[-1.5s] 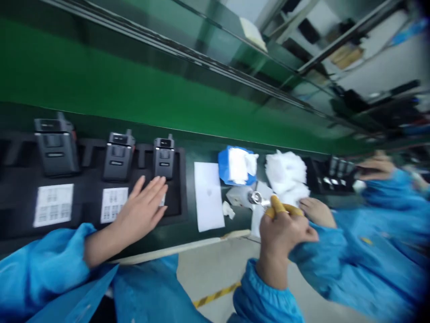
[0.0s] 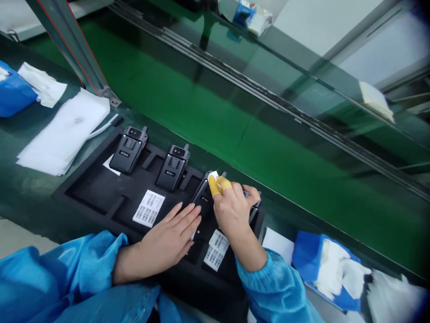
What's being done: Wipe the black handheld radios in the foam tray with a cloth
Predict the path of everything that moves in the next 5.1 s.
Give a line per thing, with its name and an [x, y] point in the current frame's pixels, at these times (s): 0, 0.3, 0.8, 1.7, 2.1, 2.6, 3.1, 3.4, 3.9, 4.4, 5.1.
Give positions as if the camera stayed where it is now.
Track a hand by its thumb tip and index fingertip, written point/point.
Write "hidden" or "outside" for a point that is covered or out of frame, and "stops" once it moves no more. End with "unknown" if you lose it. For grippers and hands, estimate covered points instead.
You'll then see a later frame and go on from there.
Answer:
small folded white cloth: [213, 177] [219, 181] [225, 180] [221, 180] [232, 183] [223, 176] [233, 187] [219, 175] [218, 174] [225, 177] [215, 202]
right hand: [225, 194]/[218, 199] [227, 194]/[219, 197] [232, 195]/[224, 196] [233, 198]/[224, 202] [240, 197]/[232, 203] [231, 191]/[222, 196] [240, 201]/[232, 206] [230, 193]/[221, 195] [229, 193]/[219, 193] [237, 195]/[230, 199] [225, 217]/[217, 219]

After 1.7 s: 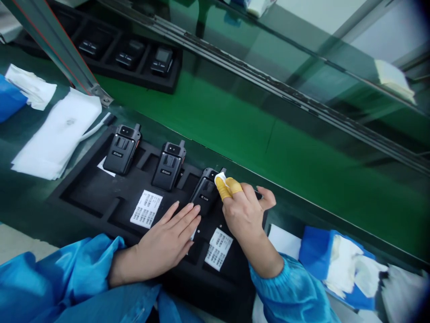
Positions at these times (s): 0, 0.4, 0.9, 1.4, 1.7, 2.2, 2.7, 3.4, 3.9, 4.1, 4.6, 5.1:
small folded white cloth: [220, 178] [232, 180] [222, 173] [233, 184] [217, 172] [216, 171] [224, 174] [214, 200] [206, 197] [205, 195] [207, 197] [219, 203]
right hand: [232, 196]/[223, 200] [240, 195]/[232, 201] [230, 189]/[221, 195] [240, 199]/[232, 204] [229, 191]/[220, 194] [228, 191]/[218, 191] [237, 193]/[229, 197] [225, 217]/[216, 218] [213, 215]/[205, 214] [211, 212]/[205, 217] [211, 213]/[204, 217] [224, 221]/[216, 224]

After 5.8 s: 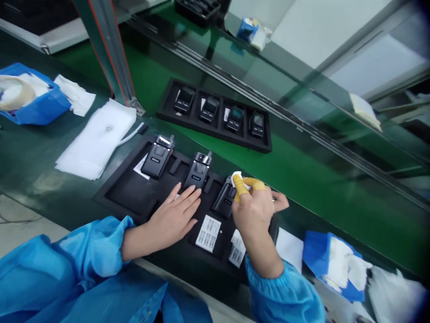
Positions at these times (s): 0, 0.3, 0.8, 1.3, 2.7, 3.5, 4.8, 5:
small folded white cloth: [236, 178] [198, 158] [204, 155] [206, 156] [210, 158] [213, 166] [196, 177] [199, 178]
right hand: [244, 195]/[236, 193] [208, 169]/[203, 170] [212, 167]/[206, 170] [214, 168]/[208, 173] [215, 169]/[210, 174] [220, 179]/[213, 181] [203, 190]/[200, 197] [205, 191]/[201, 195]

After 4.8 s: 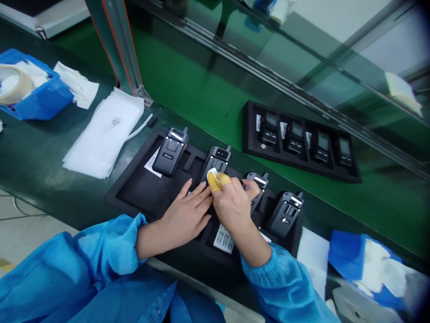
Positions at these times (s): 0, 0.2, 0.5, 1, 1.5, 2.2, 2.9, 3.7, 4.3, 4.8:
small folded white cloth: [212, 173] [215, 174] [231, 180] [192, 144] [178, 142] [171, 136] [172, 134] [173, 139] [168, 134] [189, 137]
left hand: [208, 214]/[215, 197] [208, 213]/[215, 197] [208, 216]/[213, 201] [170, 193]/[174, 177] stops
right hand: [221, 188]/[216, 195] [223, 189]/[217, 193] [241, 196]/[234, 202] [205, 158]/[198, 163] [187, 152]/[183, 159] [182, 146]/[178, 152] [184, 144]/[179, 147] [183, 148]/[178, 152] [182, 144]/[175, 145] [192, 147]/[189, 151]

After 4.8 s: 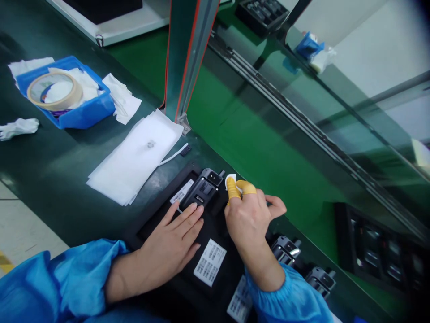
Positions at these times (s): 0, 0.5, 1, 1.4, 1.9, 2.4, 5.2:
small folded white cloth: [231, 179] [221, 183] [208, 171] [220, 182] [200, 192] [198, 192] outside
left hand: [200, 242]/[205, 222] [199, 242]/[205, 222] [199, 242]/[204, 222] [198, 242]/[204, 223] [198, 245]/[204, 230] [199, 245]/[205, 229] outside
right hand: [234, 194]/[226, 194] [228, 200]/[219, 197] [222, 189]/[211, 188] [235, 199]/[224, 202] [207, 212]/[200, 213] [206, 213]/[202, 220] outside

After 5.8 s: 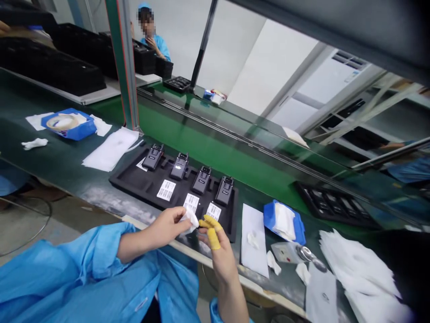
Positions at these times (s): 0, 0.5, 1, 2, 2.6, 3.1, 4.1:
white wiping cloth: [190, 218] [167, 218] [157, 203] [175, 189] [213, 203] [236, 207] [312, 251]
left hand: [197, 223]/[191, 225] [174, 209]/[169, 213] [159, 194]/[158, 198] [166, 183]/[163, 187] [219, 202]/[215, 207] [240, 201]/[237, 206] [234, 204]/[231, 204]
right hand: [203, 232]/[203, 220] [175, 217]/[177, 211] [165, 201]/[170, 203] [183, 193]/[187, 188] [222, 201]/[221, 198] [236, 218]/[240, 206] [322, 268]/[313, 264]

